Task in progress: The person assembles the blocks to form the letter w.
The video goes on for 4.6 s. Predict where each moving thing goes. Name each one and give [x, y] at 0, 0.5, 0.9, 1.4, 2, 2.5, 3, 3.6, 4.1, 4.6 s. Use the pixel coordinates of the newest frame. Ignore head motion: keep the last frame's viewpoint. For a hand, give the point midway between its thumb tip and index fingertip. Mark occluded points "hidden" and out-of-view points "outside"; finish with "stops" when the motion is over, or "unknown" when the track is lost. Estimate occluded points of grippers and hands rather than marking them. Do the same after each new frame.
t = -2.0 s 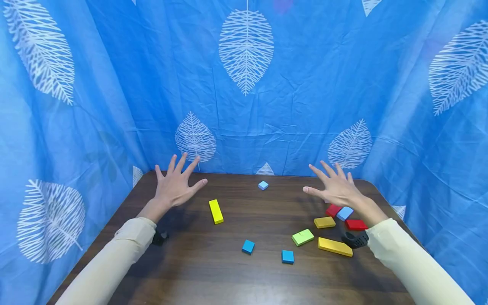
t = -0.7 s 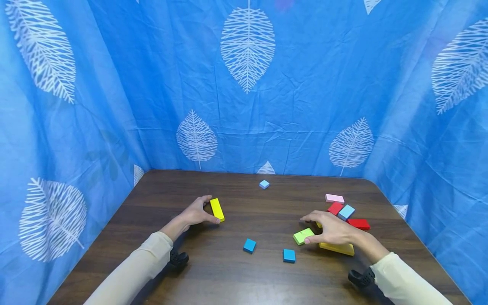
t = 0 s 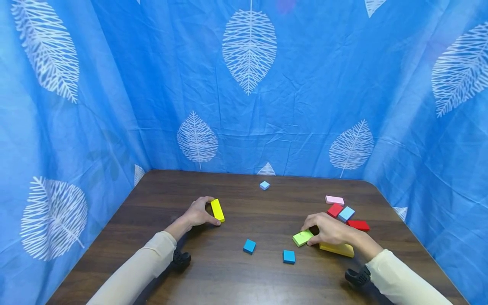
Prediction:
long bright yellow block: [217, 210] [217, 214] [222, 221] stops
lime green block: [303, 237] [294, 223] [279, 211] [257, 204] [238, 203] [225, 202] [223, 202] [220, 200] stops
left hand: [217, 212] [217, 217] [223, 224] [223, 225] [223, 223] stops
right hand: [305, 241] [297, 225] [282, 212] [260, 204] [241, 202] [227, 202] [226, 198] [224, 196] [223, 197] [220, 198]

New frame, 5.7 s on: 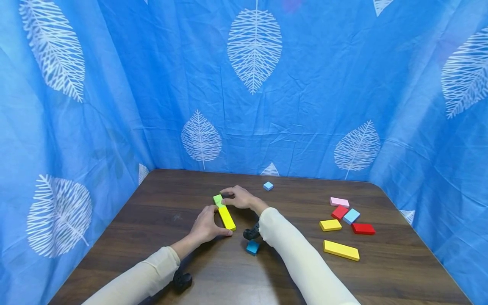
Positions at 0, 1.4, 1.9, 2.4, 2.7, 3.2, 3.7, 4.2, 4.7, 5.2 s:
teal square block: [252, 247] [252, 247] [252, 247] [252, 247] [252, 247] [252, 246] [246, 236] [241, 232] stops
left hand: [226, 221] [225, 209] stops
right hand: [223, 197] [260, 209] [262, 224] [256, 241] [254, 245] [253, 249] [248, 239] [243, 235] stops

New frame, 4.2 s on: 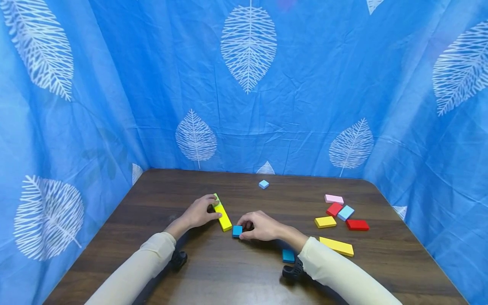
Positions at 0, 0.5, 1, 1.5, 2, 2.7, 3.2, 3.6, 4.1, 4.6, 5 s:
short golden yellow block: [326, 222] [326, 222] [326, 222] [326, 222] [326, 222] [326, 222] [326, 222] [326, 222] [326, 223] [322, 223] [305, 216]
right hand: [239, 234] [237, 235] [237, 234] [237, 235] [239, 232] [262, 222] [288, 215] [307, 215] [323, 226] [320, 228] [302, 219]

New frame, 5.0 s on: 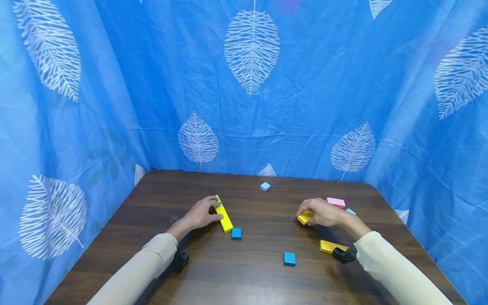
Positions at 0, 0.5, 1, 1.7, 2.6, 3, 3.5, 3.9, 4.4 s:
short golden yellow block: [306, 217] [284, 216] [272, 218] [251, 221] stops
right hand: [303, 221] [283, 220] [271, 223] [250, 227] [250, 218] stops

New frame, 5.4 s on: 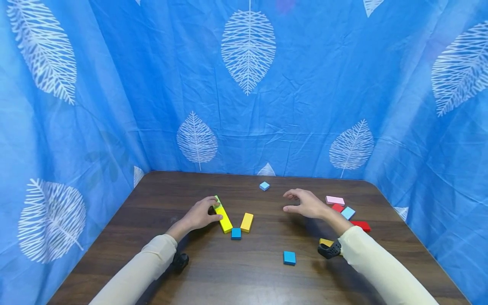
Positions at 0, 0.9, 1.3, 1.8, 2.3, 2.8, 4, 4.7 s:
red block: [337, 208] [337, 208] [337, 208] [336, 210] [325, 205] [307, 204] [277, 208] [260, 207]
right hand: [286, 203] [324, 204] [337, 211] [338, 211] [325, 205] [307, 204] [276, 209] [261, 206]

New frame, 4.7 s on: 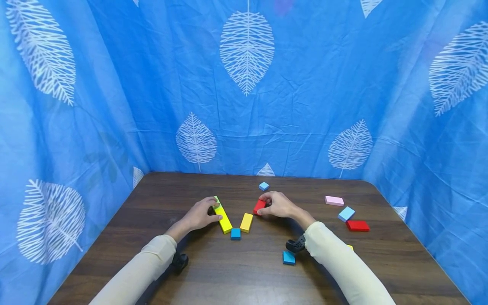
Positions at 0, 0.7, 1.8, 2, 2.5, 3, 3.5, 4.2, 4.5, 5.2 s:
right hand: [260, 206] [255, 201] [254, 207] [253, 207] [254, 207] [254, 205] [266, 191] stops

